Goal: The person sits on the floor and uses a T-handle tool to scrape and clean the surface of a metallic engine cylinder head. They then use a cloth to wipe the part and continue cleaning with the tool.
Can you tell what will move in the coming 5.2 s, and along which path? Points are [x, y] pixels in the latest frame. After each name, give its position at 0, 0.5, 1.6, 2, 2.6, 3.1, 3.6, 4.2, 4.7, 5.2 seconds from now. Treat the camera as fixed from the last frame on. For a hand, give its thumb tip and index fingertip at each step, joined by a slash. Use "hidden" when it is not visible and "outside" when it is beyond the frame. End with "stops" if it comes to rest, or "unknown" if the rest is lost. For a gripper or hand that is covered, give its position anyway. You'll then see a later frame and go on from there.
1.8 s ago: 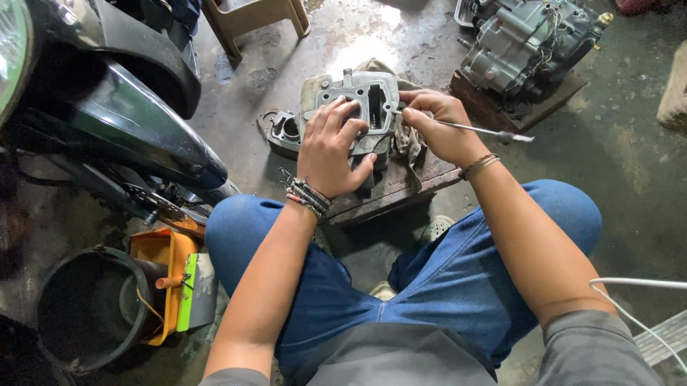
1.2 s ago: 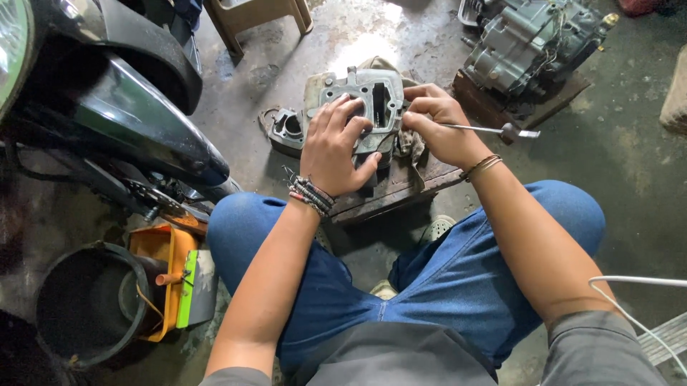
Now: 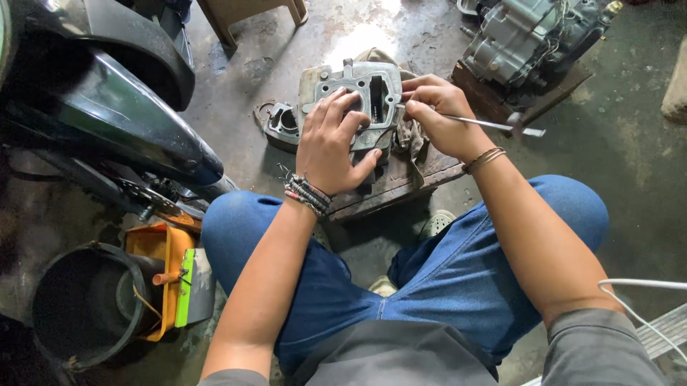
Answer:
metal T-handle tool: [472, 121] [470, 124] [512, 95] [452, 101] [653, 118] [426, 186] [414, 192] [418, 188] [427, 167] [430, 210]
dirty beige cloth rag: [409, 131] [409, 131] [409, 131] [415, 106] [506, 82] [469, 138] [455, 152] [446, 143] [447, 128] [414, 140]
left hand: [379, 153]/[367, 124] [375, 150]/[365, 125] [328, 112]/[312, 80] [327, 105]/[326, 76] [340, 112]/[327, 83] [362, 110]/[344, 71] [362, 112]/[337, 84] [359, 106]/[336, 78] [363, 99]/[337, 71] [365, 104]/[337, 77]
right hand: [407, 107]/[405, 119] [409, 108]/[403, 113] [456, 91]/[439, 70] [429, 118]/[415, 114] [580, 57]/[559, 27] [405, 141]/[396, 122] [389, 149]/[388, 128] [389, 145]/[385, 123] [387, 127]/[387, 107] [391, 170]/[379, 149]

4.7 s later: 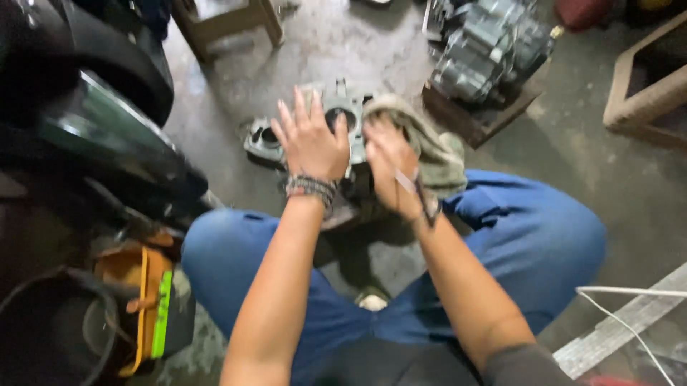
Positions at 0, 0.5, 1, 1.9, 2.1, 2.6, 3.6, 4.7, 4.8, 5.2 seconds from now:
metal T-handle tool: [406, 182] [413, 222] [470, 177] [450, 165] [451, 164] [473, 174] [459, 151] [437, 181] stops
dirty beige cloth rag: [424, 145] [401, 155] [397, 148] [411, 165] [405, 159] [375, 176] [362, 186] [345, 181] stops
left hand: [342, 118]/[315, 93] [343, 123]/[315, 98] [340, 127]/[309, 95] [373, 162]/[375, 138] [388, 182]/[397, 154] [344, 168]/[342, 162] [388, 181]/[344, 111] [360, 172]/[338, 104] stops
right hand: [366, 145]/[365, 126] [373, 185]/[360, 165] [417, 166]/[398, 142] [420, 160]/[396, 152] [437, 157]/[401, 155] [417, 137]/[407, 148] [410, 118]/[396, 107] [393, 153]/[392, 161] stops

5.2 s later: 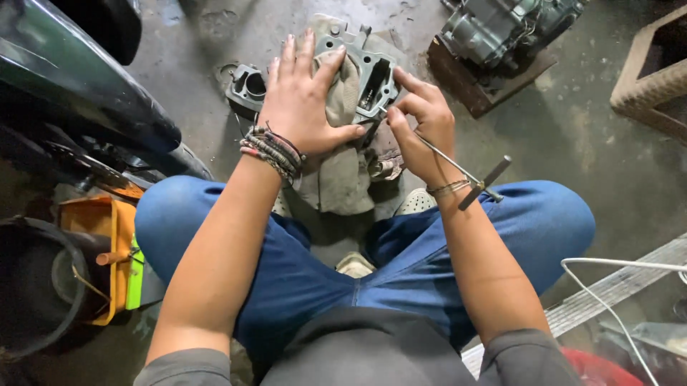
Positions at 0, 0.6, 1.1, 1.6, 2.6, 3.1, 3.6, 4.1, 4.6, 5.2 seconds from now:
right hand: [393, 115]/[393, 120] [397, 118]/[393, 125] [392, 116]/[391, 128] [385, 116]/[383, 127] [383, 113]/[385, 126] [385, 116]/[386, 125] [391, 111]/[392, 122] [395, 112]/[395, 121] [386, 121]/[390, 129] [384, 121]/[386, 133]

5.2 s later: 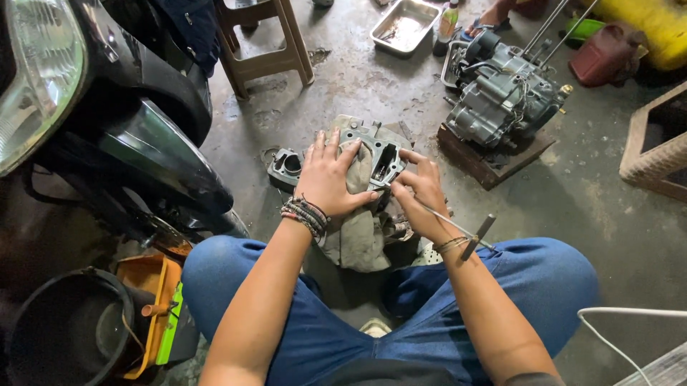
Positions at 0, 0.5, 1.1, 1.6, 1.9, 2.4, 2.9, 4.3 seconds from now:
metal T-handle tool: [441, 217] [437, 223] [441, 220] [444, 208] [447, 215] [440, 221] [447, 218] [426, 234]
left hand: [377, 199]/[358, 138] [377, 201]/[359, 139] [378, 201]/[359, 141] [378, 199]/[361, 137] [378, 199]/[361, 139] [380, 199]/[363, 139] [378, 200]/[361, 139] [364, 181]/[356, 144]

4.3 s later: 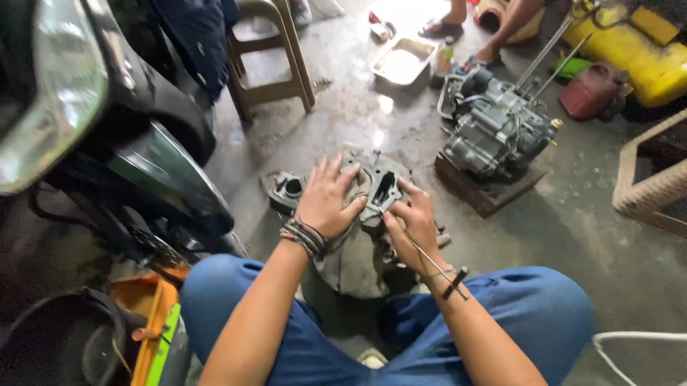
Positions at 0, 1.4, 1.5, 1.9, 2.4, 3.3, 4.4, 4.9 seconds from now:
metal T-handle tool: [426, 256] [431, 229] [433, 214] [440, 226] [458, 235] [460, 225] [447, 224] [440, 217]
dirty beige cloth rag: [350, 242] [351, 209] [364, 210] [362, 212] [333, 200] [330, 191] [331, 184] [332, 182]
silver engine cylinder head: [359, 188] [364, 173] stops
left hand: [365, 202]/[358, 166] [313, 182]/[280, 142] [349, 193]/[331, 153] [324, 164]/[321, 160] [353, 163]/[346, 144] [377, 223]/[349, 182] [380, 219]/[365, 168] [381, 218]/[365, 164]
right hand: [386, 214]/[389, 220] [398, 173]/[385, 170] [397, 168]/[385, 169] [407, 175]/[395, 177] [430, 182]/[397, 183] [429, 171]/[404, 171] [399, 199]/[396, 193] [403, 193]/[399, 191]

